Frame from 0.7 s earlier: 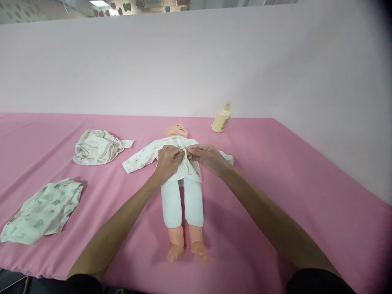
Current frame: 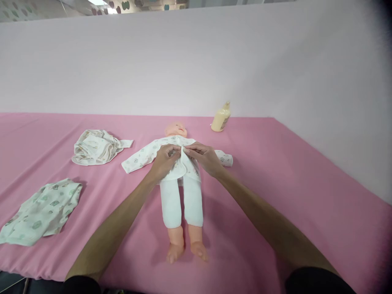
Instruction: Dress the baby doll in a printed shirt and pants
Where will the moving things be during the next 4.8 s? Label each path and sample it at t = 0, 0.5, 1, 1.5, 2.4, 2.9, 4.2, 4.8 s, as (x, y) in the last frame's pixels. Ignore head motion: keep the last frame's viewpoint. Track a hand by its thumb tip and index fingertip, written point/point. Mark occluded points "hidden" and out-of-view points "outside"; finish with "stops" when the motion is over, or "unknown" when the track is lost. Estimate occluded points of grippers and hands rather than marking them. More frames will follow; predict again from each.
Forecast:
white printed baby shirt: (179, 158) (181, 158) (180, 158) (181, 158) (183, 158) (182, 158) (187, 156) (188, 160)
left hand: (181, 152)/(186, 152) (181, 149)/(185, 154) (178, 149)/(181, 157) (180, 151)/(180, 159) (180, 151)/(181, 159) (180, 152)/(181, 159) (174, 180)/(176, 176) (176, 177)/(176, 180)
right hand: (186, 150)/(183, 150) (184, 152)/(182, 153) (185, 153)/(180, 154) (187, 153)/(183, 153) (188, 151)/(186, 153) (188, 152)/(186, 156) (190, 178)/(189, 179) (188, 177)/(189, 183)

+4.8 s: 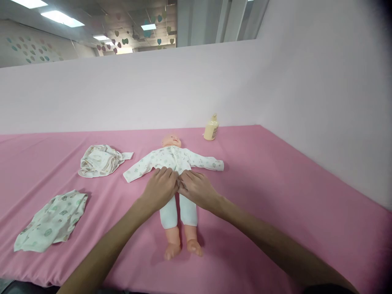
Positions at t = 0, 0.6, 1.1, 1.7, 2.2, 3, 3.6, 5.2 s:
white printed baby pants: (53, 220) (53, 220) (53, 220) (53, 220) (71, 204) (180, 160) (208, 173) hidden
white printed baby shirt: (174, 163) (172, 163) (170, 166) (173, 154) stops
left hand: (171, 181)/(172, 184) (168, 186)/(172, 185) (173, 187)/(177, 185) (101, 196)/(95, 185) (81, 192)/(71, 190) (172, 153)/(178, 147) (184, 185)/(187, 157) unknown
right hand: (182, 182)/(183, 186) (185, 182)/(183, 188) (186, 176)/(184, 181) (181, 194)/(180, 197) (180, 190)/(178, 191) (186, 150)/(195, 157) (228, 120)/(233, 145) unknown

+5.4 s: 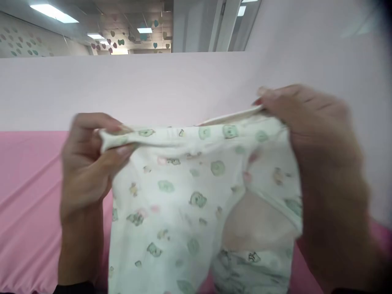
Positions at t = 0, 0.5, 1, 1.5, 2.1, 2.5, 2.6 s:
white printed baby pants: (196, 204) (181, 197) (181, 196) (180, 197) stops
left hand: (130, 148)/(114, 133) (161, 160)/(157, 156) (168, 161)/(157, 161) (160, 168)/(170, 170) (166, 167)/(168, 167) stops
right hand: (251, 99)/(252, 110) (200, 155)/(202, 153) (203, 151)/(210, 157) (201, 147)/(207, 153) (191, 156)/(193, 154) (171, 170)/(176, 168) (171, 167)/(178, 167)

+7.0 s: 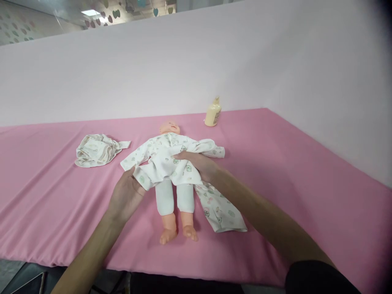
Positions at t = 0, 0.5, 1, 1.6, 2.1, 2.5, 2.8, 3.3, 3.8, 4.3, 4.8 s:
white printed baby pants: (187, 178) (182, 183) (181, 181) (180, 188) (175, 202) (172, 202) (169, 213) (169, 285) outside (174, 286) (176, 286)
left hand: (137, 166)/(144, 159) (152, 175)/(157, 175) (164, 183)/(169, 176) (147, 176)/(153, 172) (162, 183)/(166, 172) (159, 183)/(162, 175) (144, 191)/(146, 196) (132, 249)/(138, 229) (124, 265)/(128, 245) (140, 250)/(142, 230) (138, 251)/(144, 229)

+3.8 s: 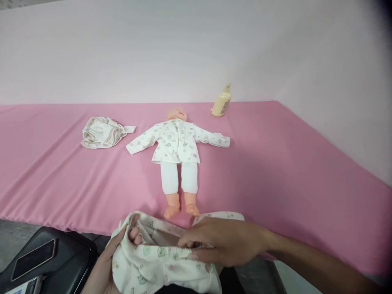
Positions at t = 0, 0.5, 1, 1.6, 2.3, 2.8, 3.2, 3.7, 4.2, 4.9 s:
white printed baby pants: (167, 257) (177, 249) (179, 249) (188, 239) (188, 234) (189, 227) (189, 223) (189, 220) (194, 224) (183, 223)
left hand: (133, 231)/(136, 216) (148, 220)/(149, 204) (146, 220)/(150, 204) (156, 204)/(158, 193) (163, 200)/(167, 191) (165, 200)/(166, 187) (167, 205)/(163, 187) (168, 212)/(161, 197) (175, 208)/(172, 182) (162, 184)/(172, 184)
right hand: (195, 262)/(188, 264) (177, 207)/(168, 201) (169, 195)/(165, 196) (170, 198)/(160, 196) (176, 221)/(173, 212) (184, 191)/(182, 190) (181, 180)/(177, 177) (182, 178)/(179, 179) (176, 185)/(171, 179) (208, 241)/(216, 248)

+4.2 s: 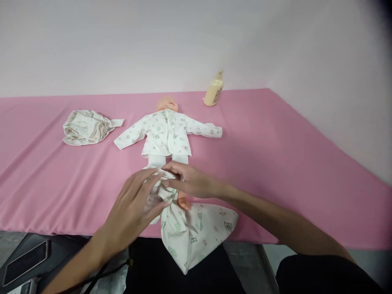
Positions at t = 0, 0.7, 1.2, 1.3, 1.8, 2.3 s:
white printed baby pants: (184, 222) (173, 221) (180, 208) (179, 208) (176, 188) (182, 190)
left hand: (164, 208)/(159, 180) (150, 182)/(161, 181) (167, 183)/(164, 183) (165, 177)/(164, 179) (178, 147)/(160, 149) (167, 138)/(159, 144)
right hand: (165, 182)/(160, 177) (199, 236)/(207, 242) (217, 200)/(225, 215) (214, 213)/(225, 228) (183, 228)/(189, 223) (209, 206)/(206, 210)

